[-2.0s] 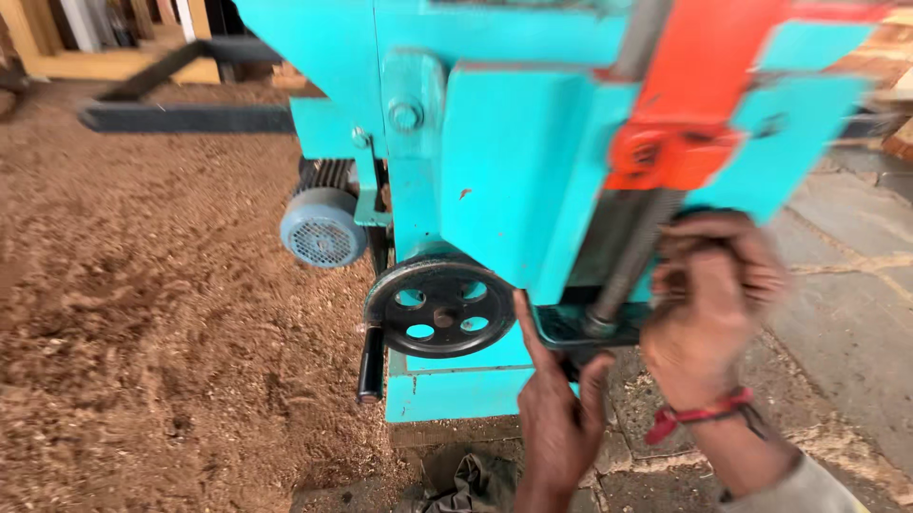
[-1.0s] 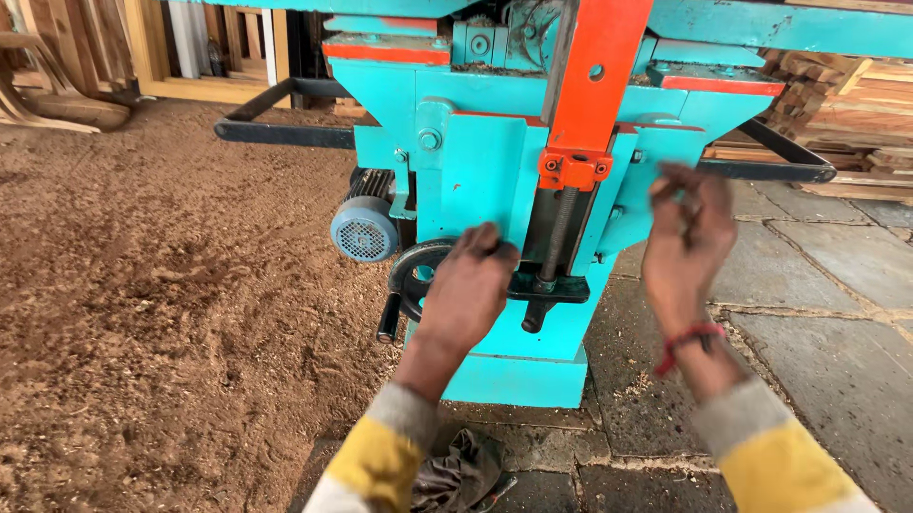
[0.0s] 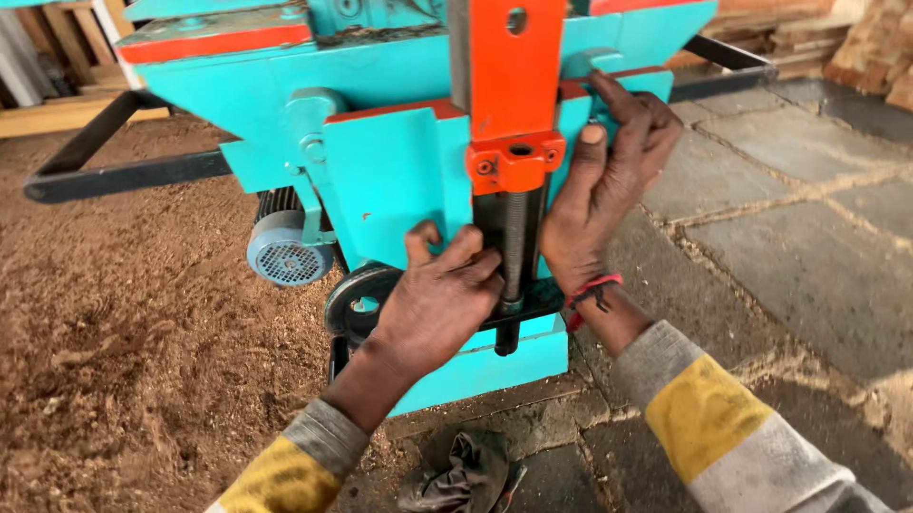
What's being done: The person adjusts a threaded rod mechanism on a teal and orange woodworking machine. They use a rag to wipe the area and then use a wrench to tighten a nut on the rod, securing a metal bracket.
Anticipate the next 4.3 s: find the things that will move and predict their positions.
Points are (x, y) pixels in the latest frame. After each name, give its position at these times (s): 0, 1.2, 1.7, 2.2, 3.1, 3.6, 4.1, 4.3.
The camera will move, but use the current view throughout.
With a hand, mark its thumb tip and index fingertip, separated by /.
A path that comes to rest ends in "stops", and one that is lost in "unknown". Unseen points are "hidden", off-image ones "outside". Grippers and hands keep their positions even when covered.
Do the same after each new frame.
left hand: (476, 297)/(480, 288) (521, 298)/(524, 277) (516, 285)/(507, 290) (539, 306)/(525, 298) (359, 328)/(313, 295) stops
right hand: (593, 131)/(597, 90) (596, 141)/(613, 83) (595, 162)/(602, 101) (575, 286)/(560, 275) (548, 227)/(549, 216) (546, 237)/(544, 228) (543, 228)/(546, 229) (563, 196)/(563, 192)

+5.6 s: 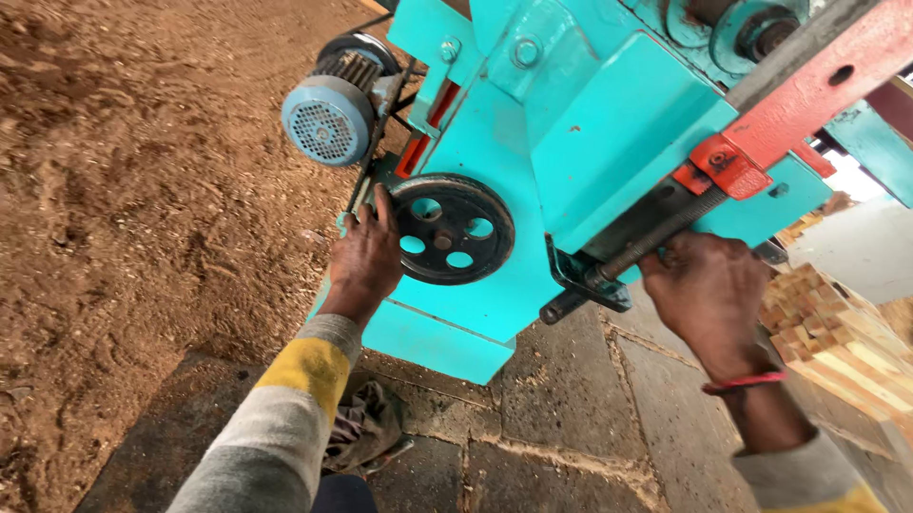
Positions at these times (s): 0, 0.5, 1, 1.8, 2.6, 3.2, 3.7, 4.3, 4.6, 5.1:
small thin stick: hidden hidden hidden hidden (710, 274) (709, 254) (734, 236) (763, 238) (711, 263) (722, 264)
left hand: (386, 247)/(371, 184) (389, 241)/(372, 182) (383, 244)/(372, 181) (382, 248)/(370, 182) (378, 241)/(371, 175) (343, 232)/(334, 173) (355, 230)/(341, 179) (363, 230)/(327, 213) (368, 226)/(325, 218) (366, 216)/(330, 216)
right hand: (649, 249)/(670, 255) (633, 248)/(651, 258) (633, 252)/(650, 261) (612, 254)/(614, 254) (762, 272)/(729, 278) (732, 242)/(701, 246) (778, 232)/(740, 230) (822, 231)/(770, 231) (743, 269)/(713, 269) (750, 244)/(719, 239)

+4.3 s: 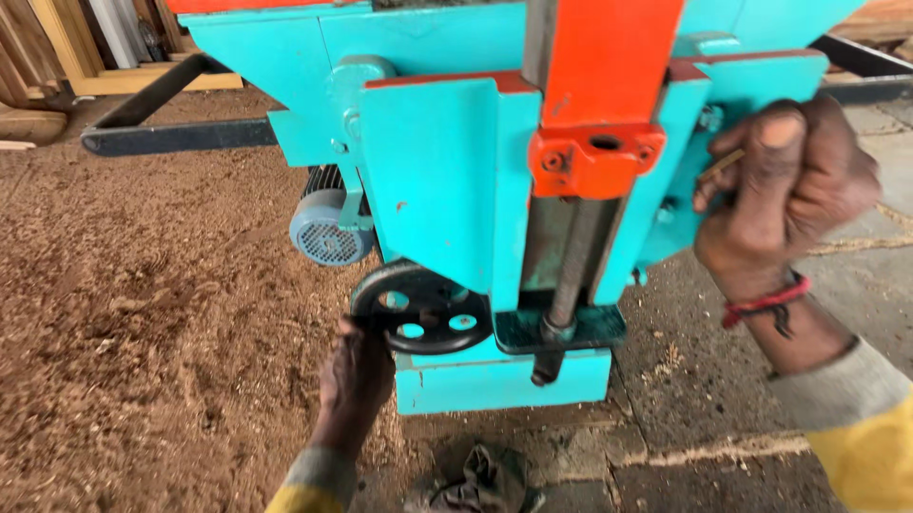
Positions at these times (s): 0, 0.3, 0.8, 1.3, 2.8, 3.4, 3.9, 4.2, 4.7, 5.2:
small thin stick: (720, 165) (729, 184) (723, 195) hidden (673, 260) (655, 289) (631, 285) (613, 282) (601, 305) (637, 285)
left hand: (379, 329)/(348, 330) (383, 322)/(351, 332) (378, 314)/(354, 328) (561, 338)/(484, 270) (595, 265)/(560, 240) (596, 266)/(557, 245) (593, 271)/(542, 226) (586, 271)/(537, 229) (596, 274)/(609, 233) (588, 267)/(560, 234)
right hand: (780, 125)/(738, 141) (772, 174)/(739, 188) (742, 155)/(708, 163) (723, 114)/(689, 144) (688, 274)/(697, 262) (664, 300)/(667, 293) (647, 300)/(646, 293) (627, 288)/(611, 287) (615, 318)/(604, 318) (649, 296)/(649, 289)

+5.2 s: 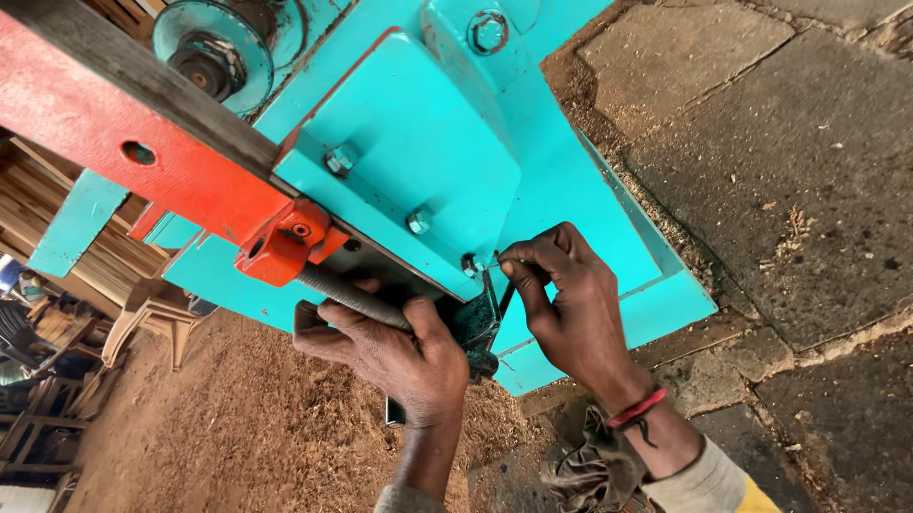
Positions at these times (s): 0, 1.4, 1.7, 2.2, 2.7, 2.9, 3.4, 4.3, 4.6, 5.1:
small thin stick: (492, 264) (477, 285) (482, 290) (502, 271) (482, 264) (484, 270) (479, 286) (467, 285) (471, 278) (473, 287)
left hand: (402, 289)/(347, 283) (403, 284)/(320, 281) (400, 283)/(306, 293) (406, 282)/(322, 284) (396, 294)/(304, 293) (395, 297)/(308, 299) (394, 299)/(341, 286) (396, 303)/(358, 292) (396, 299)/(361, 294) (394, 307)/(357, 297)
right hand: (511, 268)/(508, 260) (493, 290)/(491, 285) (498, 293)/(494, 285) (522, 272)/(518, 265) (497, 263)/(498, 256) (499, 274)/(499, 269) (496, 286)/(484, 302) (482, 293)/(475, 299) (488, 285)/(478, 287) (494, 292)/(482, 301)

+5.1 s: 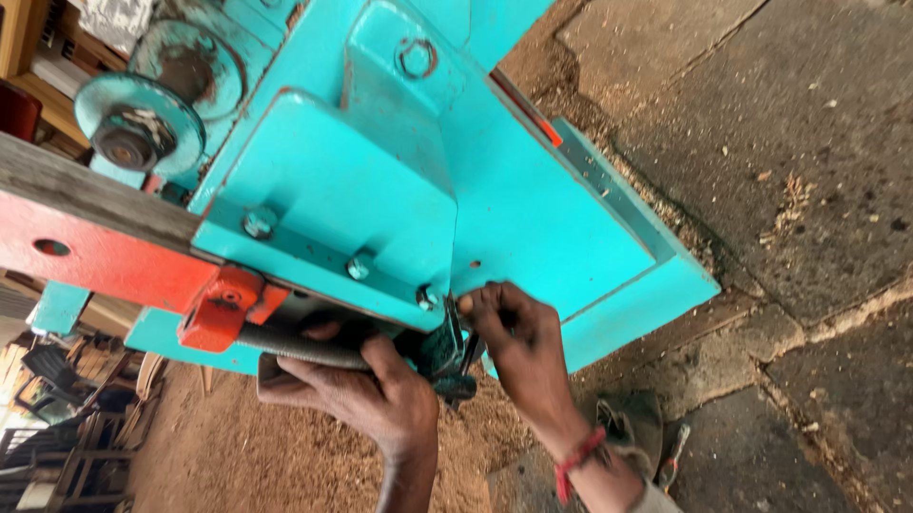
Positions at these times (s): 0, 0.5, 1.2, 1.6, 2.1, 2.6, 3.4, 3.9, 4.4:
small thin stick: (452, 299) (434, 284) (441, 298) (443, 302) (396, 289) (385, 306) (305, 354) (293, 395) (236, 374)
left hand: (370, 334)/(330, 330) (370, 332)/(303, 330) (359, 330)/(281, 339) (365, 323)/(292, 330) (361, 320)/(301, 333) (363, 322)/(300, 338) (328, 341)/(281, 335) (293, 416)/(292, 386) (252, 385)/(242, 377)
right hand: (473, 302)/(463, 312) (455, 293)/(448, 284) (457, 305)/(459, 298) (454, 310)/(456, 305) (419, 289)/(410, 277) (400, 303)/(391, 293) (323, 363)/(309, 339) (198, 427)/(184, 406) outside

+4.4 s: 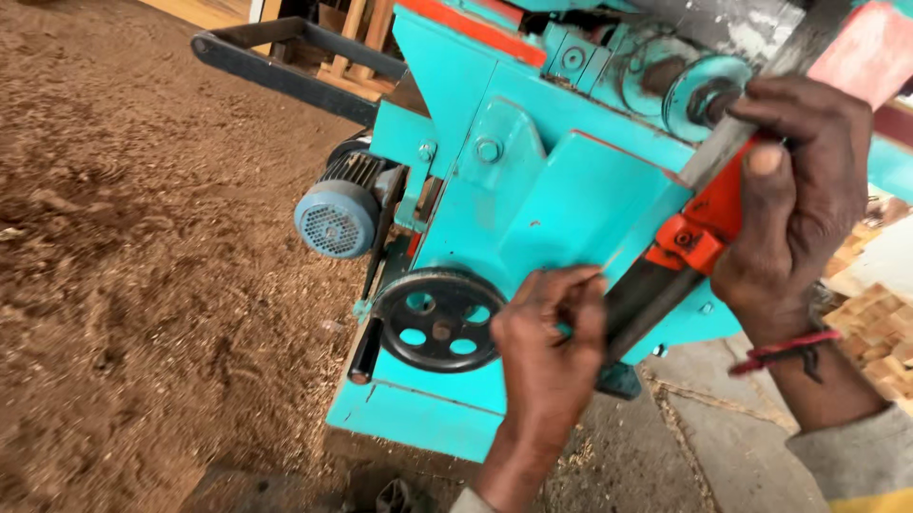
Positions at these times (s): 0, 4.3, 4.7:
small thin stick: (608, 265) (585, 309) (567, 311)
left hand: (599, 282)/(597, 268) (572, 321)/(573, 312) (557, 315)/(560, 307)

